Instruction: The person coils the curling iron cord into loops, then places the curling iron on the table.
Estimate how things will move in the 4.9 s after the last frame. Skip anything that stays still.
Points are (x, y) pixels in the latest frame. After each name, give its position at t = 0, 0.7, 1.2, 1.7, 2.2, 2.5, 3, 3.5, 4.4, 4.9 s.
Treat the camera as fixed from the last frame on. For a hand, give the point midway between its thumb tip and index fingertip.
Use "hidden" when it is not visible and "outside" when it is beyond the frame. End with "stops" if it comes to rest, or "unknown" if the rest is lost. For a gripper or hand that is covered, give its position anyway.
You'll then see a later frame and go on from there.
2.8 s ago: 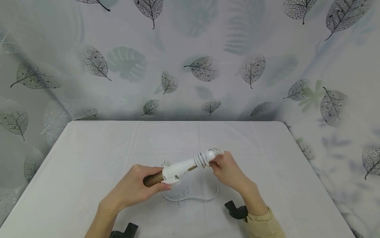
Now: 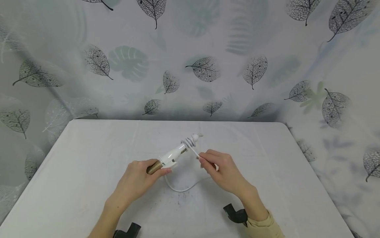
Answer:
white and gold curling iron with cord: (175, 155) (172, 146) (173, 148) (177, 156) (185, 173) (188, 179) (193, 191) (188, 188) (180, 175) (176, 167)
left hand: (167, 172) (166, 166) (168, 168) (170, 171) (176, 190) (178, 193) (182, 204) (174, 203) (167, 191) (162, 185)
right hand: (200, 162) (200, 162) (200, 163) (206, 160) (212, 157) (209, 164) (207, 163) (207, 166) (200, 174) (197, 174)

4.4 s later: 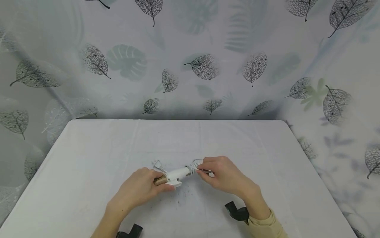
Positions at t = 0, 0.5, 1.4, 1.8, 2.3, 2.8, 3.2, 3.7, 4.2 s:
white and gold curling iron with cord: (179, 174) (176, 166) (173, 156) (170, 150) (170, 149) (176, 155) (181, 162) (186, 178) (188, 192)
left hand: (167, 190) (161, 185) (167, 172) (164, 163) (165, 164) (169, 167) (173, 174) (176, 191) (175, 202)
right hand: (200, 173) (197, 173) (196, 170) (199, 160) (195, 166) (196, 169) (196, 174) (201, 173) (203, 175)

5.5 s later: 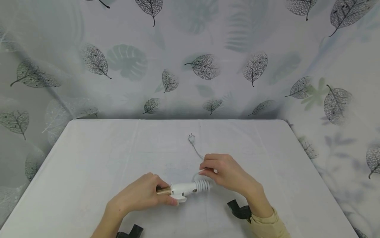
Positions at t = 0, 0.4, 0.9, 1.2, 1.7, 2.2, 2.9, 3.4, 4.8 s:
white and gold curling iron with cord: (186, 188) (184, 185) (178, 173) (177, 170) (176, 164) (174, 160) (174, 152) (177, 155) (189, 192)
left hand: (174, 204) (172, 201) (167, 190) (166, 187) (165, 183) (167, 177) (168, 166) (172, 170) (175, 203)
right hand: (202, 175) (199, 176) (199, 170) (201, 171) (198, 174) (197, 171) (195, 169) (196, 172) (202, 171)

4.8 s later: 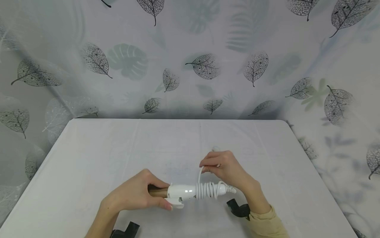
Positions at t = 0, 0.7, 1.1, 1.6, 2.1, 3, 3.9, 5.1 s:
white and gold curling iron with cord: (189, 192) (189, 195) (186, 192) (181, 185) (179, 181) (174, 158) (175, 154) (191, 184)
left hand: (176, 203) (175, 209) (174, 206) (168, 200) (166, 196) (166, 177) (168, 171) (179, 196)
right hand: (202, 171) (203, 172) (201, 173) (201, 173) (200, 176) (197, 179) (198, 180) (201, 174)

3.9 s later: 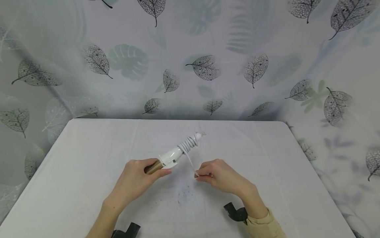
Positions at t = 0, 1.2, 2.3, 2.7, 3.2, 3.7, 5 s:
white and gold curling iron with cord: (175, 154) (191, 184) (189, 194) (187, 192) (184, 187) (180, 176) (177, 157)
left hand: (168, 171) (179, 197) (174, 208) (173, 206) (172, 202) (170, 193) (170, 173)
right hand: (198, 180) (201, 174) (205, 169) (203, 169) (201, 169) (200, 169) (194, 172)

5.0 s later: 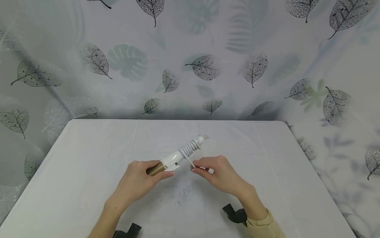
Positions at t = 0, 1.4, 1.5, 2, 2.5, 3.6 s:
white and gold curling iron with cord: (176, 157) (186, 177) (187, 180) (194, 200) (189, 194) (191, 193)
left hand: (170, 173) (176, 187) (176, 191) (179, 210) (172, 202) (176, 200)
right hand: (194, 172) (194, 186) (196, 188) (205, 193) (204, 184) (203, 178)

